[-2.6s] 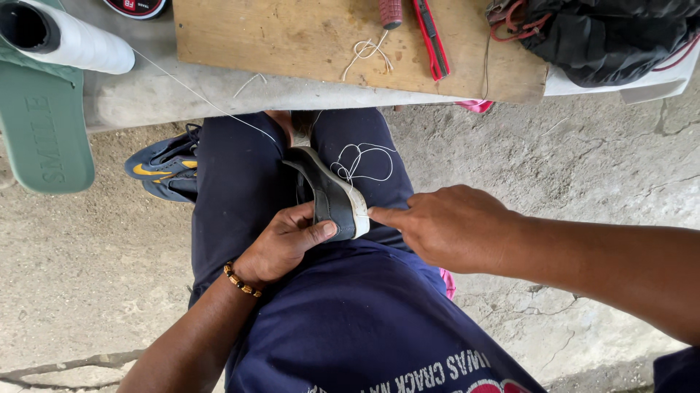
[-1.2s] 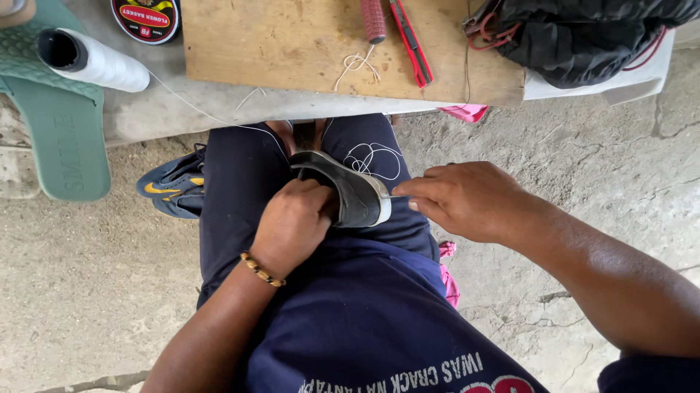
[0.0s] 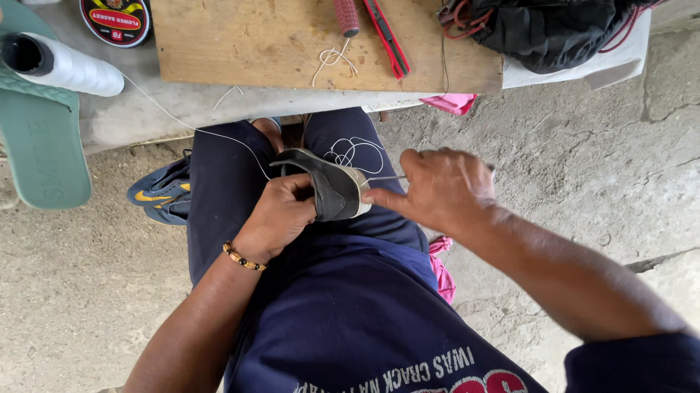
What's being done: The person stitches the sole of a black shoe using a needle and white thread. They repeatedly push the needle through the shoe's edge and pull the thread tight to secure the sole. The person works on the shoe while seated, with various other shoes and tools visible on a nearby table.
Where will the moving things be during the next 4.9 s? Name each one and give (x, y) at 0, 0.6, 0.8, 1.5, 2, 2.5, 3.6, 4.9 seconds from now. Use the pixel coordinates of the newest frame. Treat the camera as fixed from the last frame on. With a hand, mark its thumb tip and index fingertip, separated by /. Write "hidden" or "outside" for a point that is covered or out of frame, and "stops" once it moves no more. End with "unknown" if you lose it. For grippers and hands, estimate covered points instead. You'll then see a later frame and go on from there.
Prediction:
stitching awl with brown handle: (400, 177) (372, 177) (359, 188) (365, 200) (363, 193) (374, 192) (380, 228) (375, 192)
white thread: (352, 156) (350, 160) (277, 197) (275, 203) (292, 202) (348, 163) (352, 163) (250, 189)
left hand: (331, 200)/(335, 196) (281, 196)/(274, 209) (152, 198)/(149, 229) (231, 210)/(215, 190) (286, 217)/(287, 199) (291, 218)/(294, 199) (278, 218)/(276, 208) (301, 215)/(309, 208)
right hand: (364, 195)/(421, 186) (339, 213)/(374, 198) (339, 214)/(373, 211) (374, 197)/(360, 194) (376, 192)/(365, 187) (390, 186)/(378, 187) (395, 234)/(379, 231) (345, 226)/(367, 185)

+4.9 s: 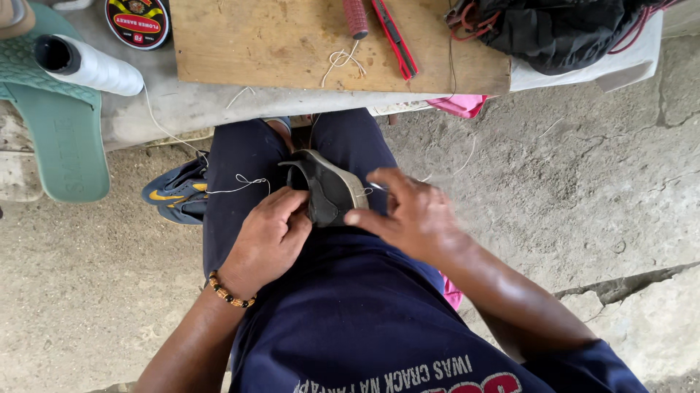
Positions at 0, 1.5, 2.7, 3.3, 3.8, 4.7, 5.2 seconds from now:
stitching awl with brown handle: (380, 188) (377, 198) (373, 193) (371, 199) (368, 199) (367, 183) (368, 189)
left hand: (307, 210)/(315, 203) (320, 205)/(336, 198) (321, 206)/(337, 200) (324, 211)/(339, 203) (320, 213)/(335, 209) (299, 223)/(277, 188) (298, 207)/(307, 203)
right hand: (349, 221)/(371, 181) (403, 211)/(379, 191) (408, 206)/(381, 190) (412, 214)/(377, 196) (405, 205)/(377, 197) (399, 191)/(371, 184) (374, 196)/(375, 187)

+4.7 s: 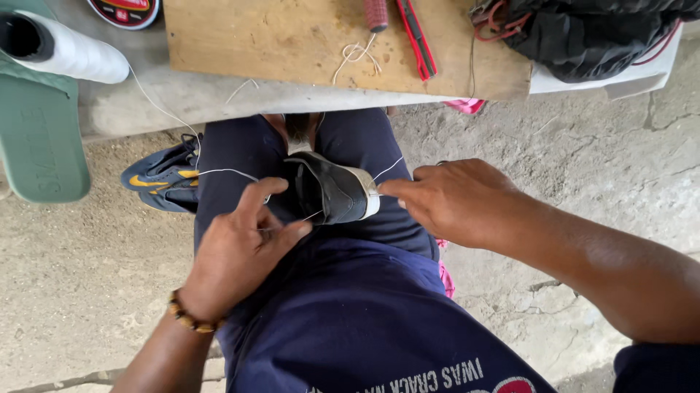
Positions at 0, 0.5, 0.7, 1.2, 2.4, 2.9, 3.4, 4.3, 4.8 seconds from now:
stitching awl with brown handle: (377, 190) (376, 195) (378, 196) (397, 190) (370, 193) (386, 217) (377, 200) (532, 232) (386, 204)
white thread: (262, 186) (266, 177) (268, 174) (270, 176) (272, 198) (373, 210) (365, 194) (386, 193) (365, 191)
left hand: (305, 230)/(281, 190) (304, 214)/(314, 209) (328, 204)/(337, 201) (322, 208)/(335, 202) (232, 202)/(214, 182) (300, 220)/(298, 197) (302, 219)/(302, 197) (277, 230)/(274, 230) (306, 217)/(313, 205)
right hand: (411, 201)/(381, 190) (383, 203)/(384, 193) (378, 204)/(390, 194) (373, 203)/(416, 195) (391, 190)/(374, 187) (404, 229)/(381, 217) (393, 208)/(376, 196) (604, 209)/(612, 123) (395, 199)/(386, 198)

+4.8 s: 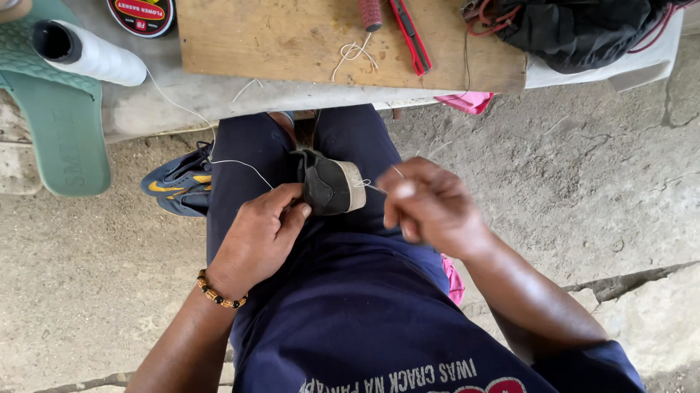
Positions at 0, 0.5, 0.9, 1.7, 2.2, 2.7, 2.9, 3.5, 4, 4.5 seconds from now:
stitching awl with brown handle: (383, 191) (368, 186) (419, 196) (374, 183) (375, 186) (365, 183) (364, 181) (364, 184) (356, 182) hidden
white thread: (365, 182) (286, 200) (377, 152) (252, 169) stops
left hand: (307, 206)/(314, 195) (265, 205)/(242, 229) (329, 212)/(309, 203) (323, 193)/(334, 182) (325, 194)/(336, 184) (330, 195)/(341, 189) (333, 192)/(343, 190) (326, 192)/(336, 191) stops
right hand: (392, 185)/(384, 185) (335, 201)/(372, 192) (405, 158)/(407, 148) (405, 200)/(380, 177) (403, 201)/(378, 182) (406, 193)/(371, 181) (406, 190)/(369, 180) (408, 184)/(375, 182) (395, 194)/(360, 183) (390, 193)/(355, 179)

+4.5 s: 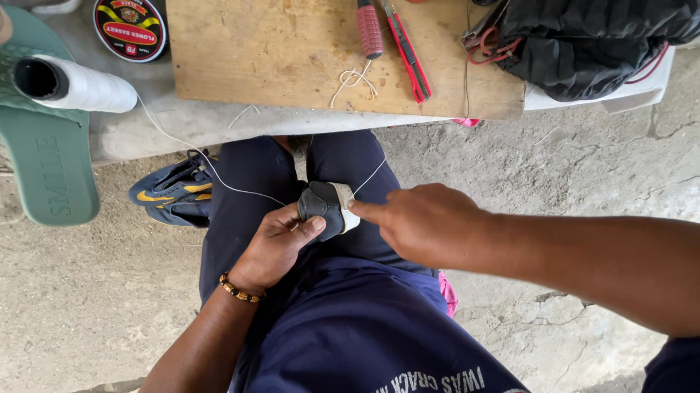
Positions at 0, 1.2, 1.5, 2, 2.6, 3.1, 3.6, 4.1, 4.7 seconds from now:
black shoe with white sole: (328, 207) (340, 191) (336, 191) (339, 196) (336, 193) (316, 200) stops
stitching awl with brown handle: hidden (380, 178) (377, 182) (372, 190) (403, 168) (390, 207) (355, 185) (368, 201) (377, 176)
white thread: (246, 192) (295, 207) (300, 208) (263, 170) (262, 167) (265, 193) (256, 202) (365, 176) (349, 181)
left hand: (325, 219)/(335, 216) (271, 231)/(275, 219) (271, 237)/(281, 232) (334, 198)/(344, 191) (319, 204)/(328, 197) (243, 199)/(236, 219) (217, 210)/(205, 192) (280, 203)/(280, 197) (275, 227)/(269, 213)
right hand: (389, 223)/(353, 206) (398, 185)/(396, 176) (393, 183)/(376, 170) (371, 195)/(386, 185) (366, 193)/(426, 170) (378, 191)/(372, 211) (376, 181)/(359, 181) (373, 199)/(357, 195) (358, 185)/(355, 179)

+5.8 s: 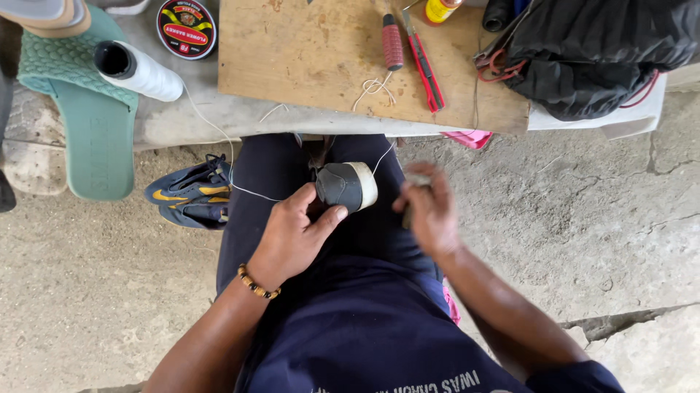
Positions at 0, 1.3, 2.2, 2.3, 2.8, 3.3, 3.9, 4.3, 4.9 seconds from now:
black shoe with white sole: (346, 187) (329, 149) (332, 143) (332, 144) (330, 142) (328, 137) (328, 138) (323, 128) (325, 135)
stitching awl with brown handle: (410, 210) (399, 193) (378, 145) (378, 144) (372, 141) (362, 138) (363, 133) (351, 129) hidden
white thread: (381, 160) (242, 165) stops
left hand: (343, 207)/(332, 198) (335, 158)/(334, 152) (337, 155)/(339, 147) (336, 156)/(339, 147) (338, 156)/(340, 148) (336, 153)/(337, 153) (341, 149)/(338, 150) (344, 139)/(338, 142) (343, 148)/(338, 147)
right hand: (407, 183)/(407, 171) (408, 213)/(394, 196) (400, 159)/(378, 138) (399, 158)/(377, 137) (401, 153)/(375, 137) (394, 151)/(371, 135) (395, 133)/(365, 130) (394, 131)/(358, 134) (380, 132)/(353, 135)

